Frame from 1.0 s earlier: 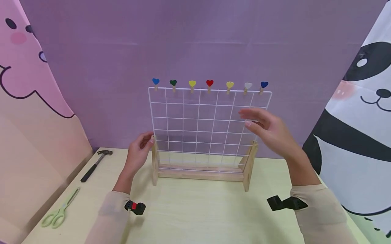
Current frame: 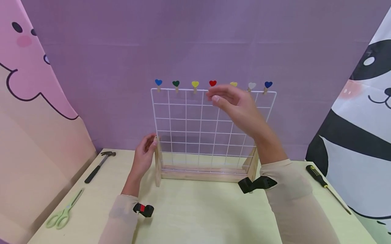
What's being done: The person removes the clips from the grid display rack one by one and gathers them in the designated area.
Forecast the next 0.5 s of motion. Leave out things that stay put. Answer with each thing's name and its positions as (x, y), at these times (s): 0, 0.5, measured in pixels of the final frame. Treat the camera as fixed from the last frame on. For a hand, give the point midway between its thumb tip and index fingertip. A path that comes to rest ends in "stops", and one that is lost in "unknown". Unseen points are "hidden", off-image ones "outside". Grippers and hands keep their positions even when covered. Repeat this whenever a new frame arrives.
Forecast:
right hand: (217, 98) (198, 81)

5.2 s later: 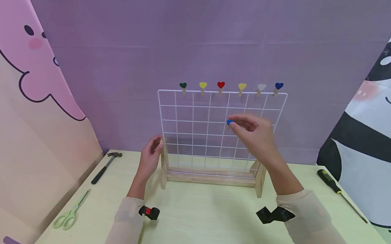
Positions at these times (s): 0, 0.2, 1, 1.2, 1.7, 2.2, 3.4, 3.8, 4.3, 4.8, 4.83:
light blue heart clip: (229, 124) (237, 130) (270, 157) (272, 164) (276, 177) (276, 186) (273, 190) stops
right hand: (235, 122) (242, 129) (273, 156) (276, 162) (279, 171) (278, 181) (275, 186) (275, 186) (276, 185) (281, 180) (282, 179)

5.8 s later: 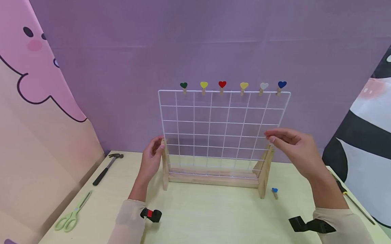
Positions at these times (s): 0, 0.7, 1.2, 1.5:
right hand: (273, 136) (260, 102) (249, 87) (238, 80)

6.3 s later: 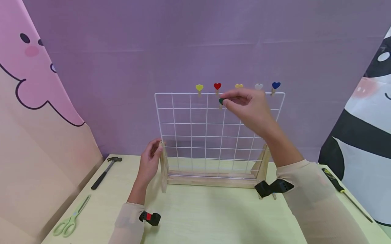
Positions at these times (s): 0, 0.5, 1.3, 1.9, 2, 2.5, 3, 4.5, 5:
dark green heart clip: (221, 102) (240, 120) (271, 150) (279, 177) (281, 179) (286, 186) (284, 192) stops
right hand: (228, 102) (246, 118) (276, 149) (284, 172) (285, 174) (289, 182) (287, 188) (287, 185) (293, 168)

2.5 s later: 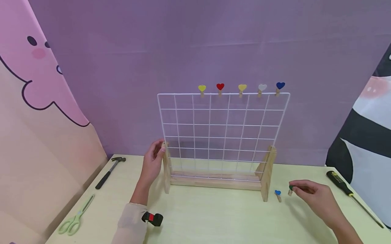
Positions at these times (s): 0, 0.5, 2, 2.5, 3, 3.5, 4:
dark green heart clip: (291, 189) (289, 195) stops
right hand: (294, 184) (292, 191) (292, 188) (298, 171) (297, 142) (279, 112) (265, 95)

